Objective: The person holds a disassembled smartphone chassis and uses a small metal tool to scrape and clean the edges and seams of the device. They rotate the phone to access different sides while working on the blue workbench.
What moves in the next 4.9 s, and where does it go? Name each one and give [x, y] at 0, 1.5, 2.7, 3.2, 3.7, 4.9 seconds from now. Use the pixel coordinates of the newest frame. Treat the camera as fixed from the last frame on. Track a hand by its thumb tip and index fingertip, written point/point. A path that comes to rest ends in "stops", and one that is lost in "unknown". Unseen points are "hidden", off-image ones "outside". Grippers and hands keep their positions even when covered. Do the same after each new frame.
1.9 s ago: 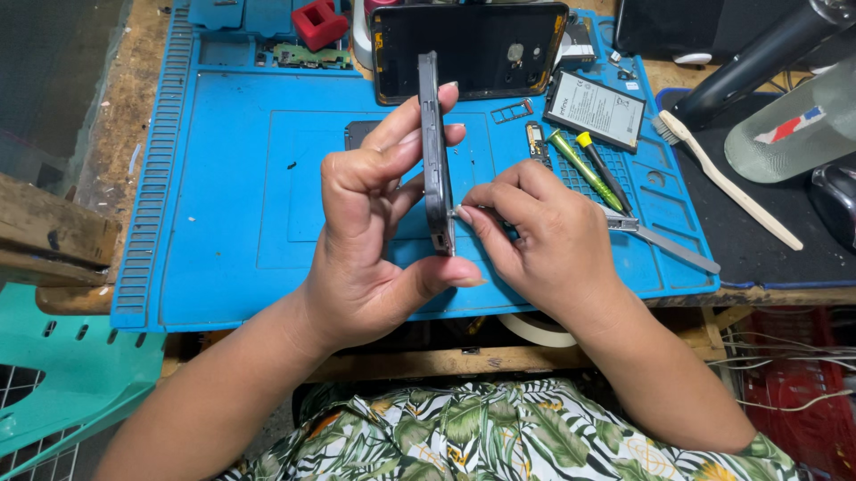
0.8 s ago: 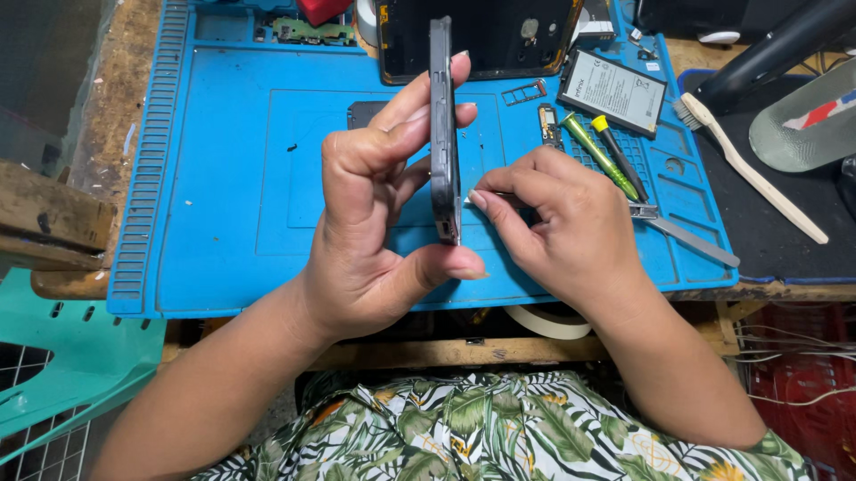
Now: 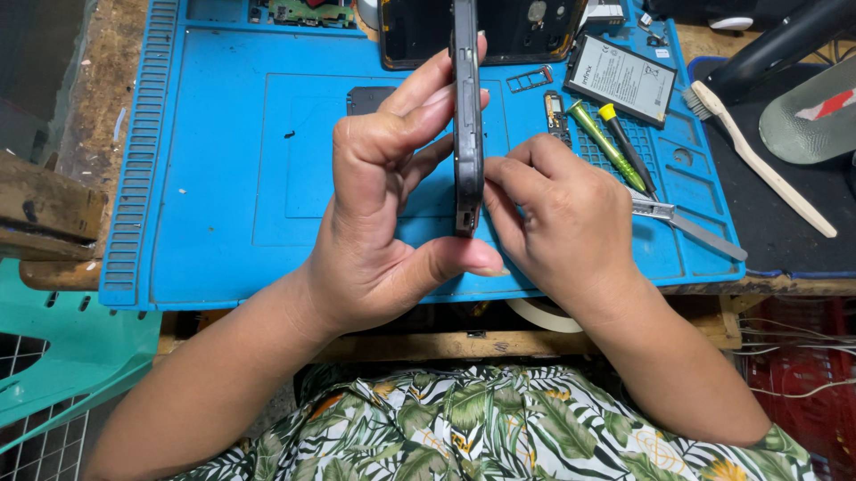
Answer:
silver metal utility knife: [647, 207] [653, 197] [653, 200] [651, 201] [651, 205] [661, 167]
right hand: [481, 186]/[483, 172] [483, 202]/[483, 187] [483, 205]/[482, 191] [483, 219]/[492, 212] [482, 232]/[484, 218] [490, 181]/[489, 163]

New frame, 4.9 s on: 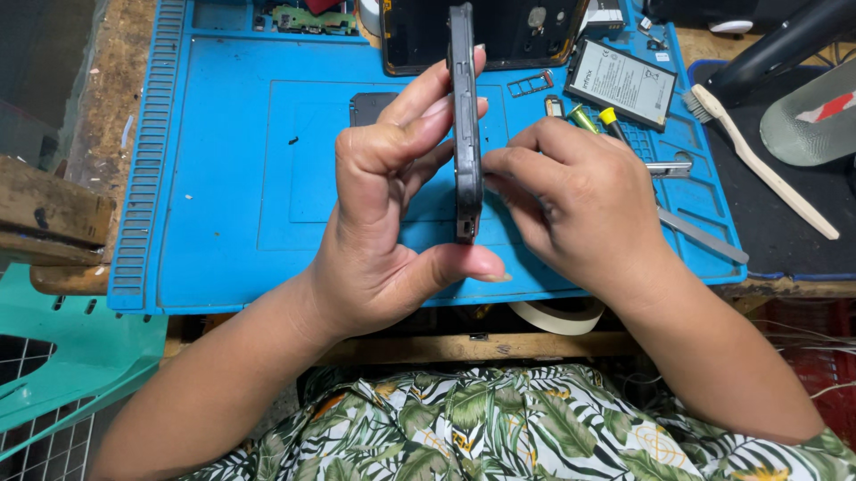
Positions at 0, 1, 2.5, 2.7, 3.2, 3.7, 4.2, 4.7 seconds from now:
dark smartphone chassis: [465, 124] [461, 119] [460, 120] [460, 119] [459, 124] [454, 121] stops
silver metal utility knife: [662, 168] [660, 179] [662, 186] [663, 182] [660, 193] [658, 205] [662, 208] [664, 210]
right hand: [490, 184]/[488, 166] [504, 199]/[481, 181] [501, 199]/[485, 181] [504, 203]/[484, 185] [507, 216]/[481, 195] [501, 234]/[480, 207] [501, 220]/[483, 195] [500, 232]/[483, 208]

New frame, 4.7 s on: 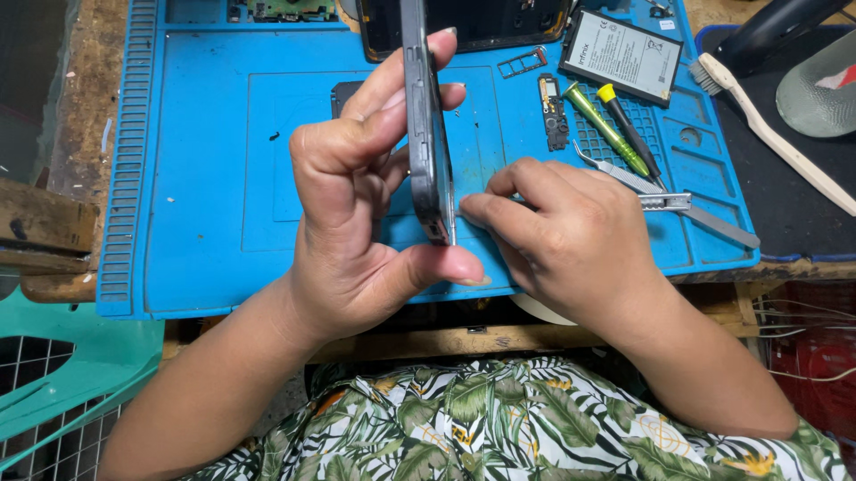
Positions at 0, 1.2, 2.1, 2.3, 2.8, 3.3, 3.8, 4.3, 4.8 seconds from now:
right hand: [490, 228]/[470, 204] [491, 238]/[469, 212] [493, 240]/[467, 214] [492, 238]/[467, 213] [482, 228]/[467, 211] [479, 188]/[469, 170] [477, 189]/[467, 170] [484, 202]/[463, 172] [491, 218]/[465, 188]

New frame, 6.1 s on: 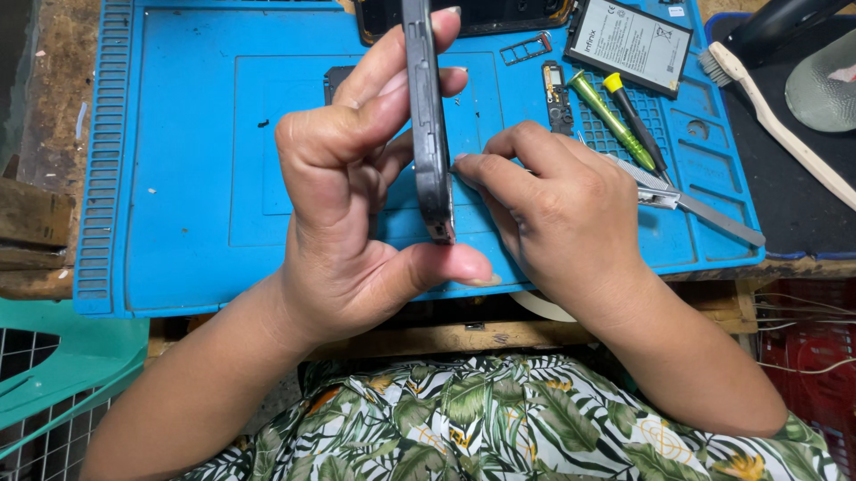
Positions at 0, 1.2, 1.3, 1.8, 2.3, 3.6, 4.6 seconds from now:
dark smartphone chassis: [427, 107] [423, 109] [421, 109] [424, 111] [424, 109] [421, 108] [447, 222]
left hand: [478, 285]/[391, 141] [477, 287]/[388, 130] [477, 289]/[388, 134] [477, 289]/[388, 132] [476, 291]/[390, 129] [477, 289]/[387, 129] [474, 343]/[411, 201]
right hand: [478, 185]/[466, 166] [470, 180]/[466, 168] [471, 188]/[467, 176] [472, 198]/[467, 181] [476, 195]/[466, 177] [484, 219]/[466, 204] [465, 202]/[466, 182]

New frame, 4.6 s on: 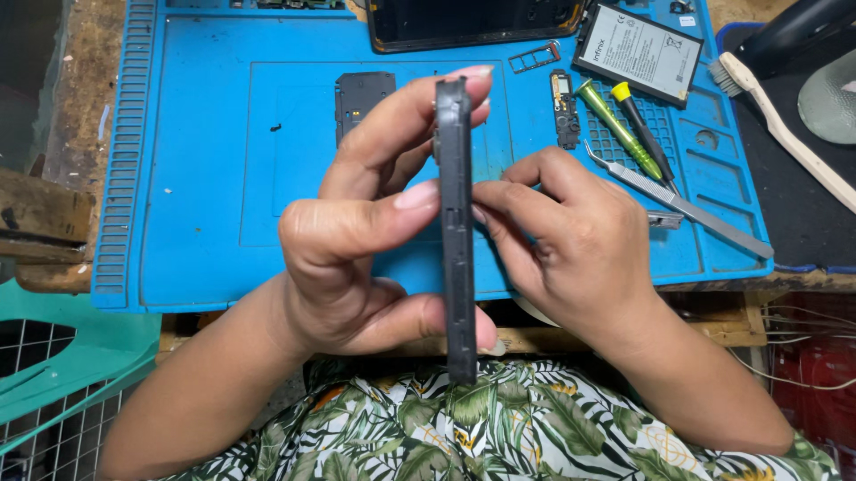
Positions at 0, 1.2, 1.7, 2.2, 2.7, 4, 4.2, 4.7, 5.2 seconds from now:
dark smartphone chassis: [456, 227] [455, 206] [455, 212] [456, 212] [460, 212] [459, 200] [467, 214] [462, 211] [466, 223]
left hand: [480, 348]/[422, 207] [482, 338]/[439, 185] [479, 342]/[421, 194] [480, 342]/[421, 193] [479, 342]/[427, 194] [472, 335]/[436, 187] [468, 338]/[429, 199] [468, 340]/[423, 196] [470, 337]/[427, 204]
right hand: [473, 208]/[475, 189] [474, 219]/[473, 201] [478, 215]/[471, 193] [477, 218]/[473, 196] [480, 218]/[474, 197] [483, 229]/[471, 207] [482, 224]/[477, 201] [485, 237]/[477, 216] [483, 232]/[475, 210]

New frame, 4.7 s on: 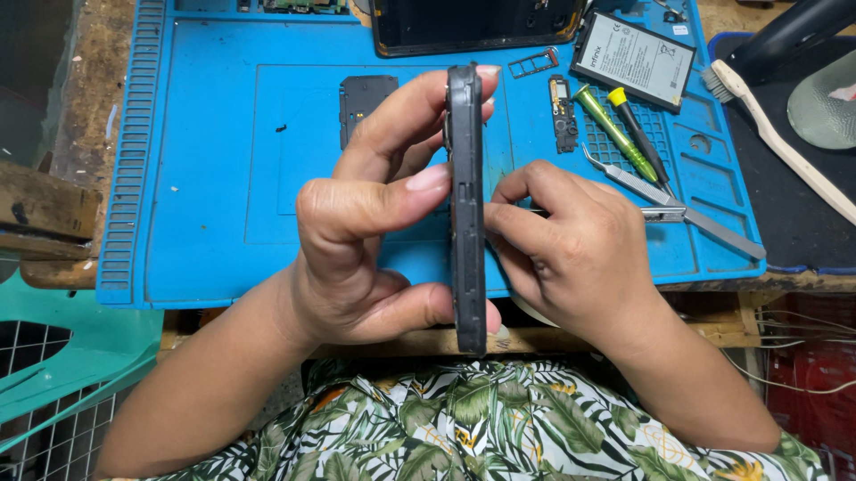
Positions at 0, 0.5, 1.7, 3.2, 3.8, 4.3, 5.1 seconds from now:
dark smartphone chassis: [467, 208] [470, 220] [467, 222] [475, 242] [478, 293] [486, 297] [491, 329]
silver metal utility knife: [659, 214] [660, 215] [654, 206] [661, 204] [678, 199] stops
left hand: [472, 336]/[430, 193] [473, 334]/[433, 201] [477, 339]/[431, 201] [487, 340]/[434, 217] [510, 358]/[494, 248] [507, 357]/[500, 256] [515, 348]/[498, 301]
right hand: [486, 236]/[478, 215] [484, 231]/[476, 209] [487, 243]/[482, 226] [490, 239]/[486, 224] [504, 212]/[506, 192] [499, 215]/[497, 196] [501, 225]/[500, 208]

